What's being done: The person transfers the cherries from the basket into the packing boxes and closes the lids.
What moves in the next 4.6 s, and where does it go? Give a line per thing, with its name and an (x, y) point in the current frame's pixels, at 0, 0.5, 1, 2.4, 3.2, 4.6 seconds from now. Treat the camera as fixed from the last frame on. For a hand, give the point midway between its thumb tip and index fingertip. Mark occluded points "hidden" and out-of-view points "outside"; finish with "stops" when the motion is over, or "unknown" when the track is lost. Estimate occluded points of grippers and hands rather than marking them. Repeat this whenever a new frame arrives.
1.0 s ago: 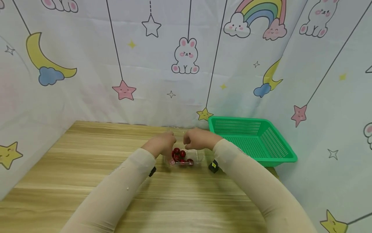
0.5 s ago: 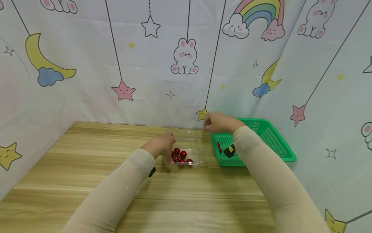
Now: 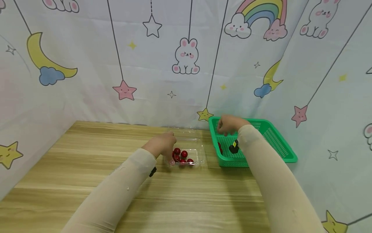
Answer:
red cherry: (220, 146) (220, 146) (221, 146) (209, 134) (186, 157) (186, 156)
right hand: (214, 132) (213, 137) (212, 141) (204, 132) (185, 154) (210, 128)

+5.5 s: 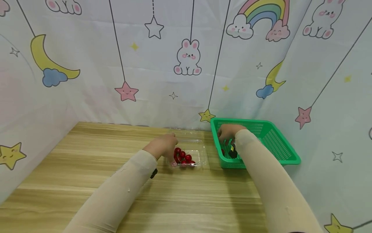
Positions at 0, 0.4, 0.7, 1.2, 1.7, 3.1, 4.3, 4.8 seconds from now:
red cherry: (223, 153) (223, 153) (223, 152) (224, 151) (224, 140) (190, 152) (194, 151) (194, 151)
left hand: (174, 154) (174, 154) (174, 154) (174, 154) (174, 154) (174, 153) (165, 143) (163, 141)
right hand: (214, 140) (215, 143) (216, 146) (217, 151) (220, 139) (187, 150) (196, 137) (194, 140)

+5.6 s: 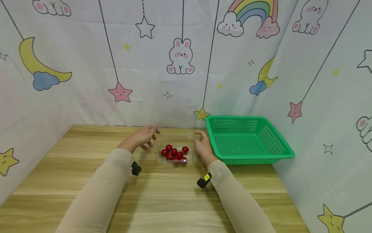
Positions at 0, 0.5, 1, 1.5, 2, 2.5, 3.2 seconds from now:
clear plastic clamshell box: (176, 151) (174, 148) (174, 147) (174, 145) stops
left hand: (157, 129) (157, 134) (156, 139) stops

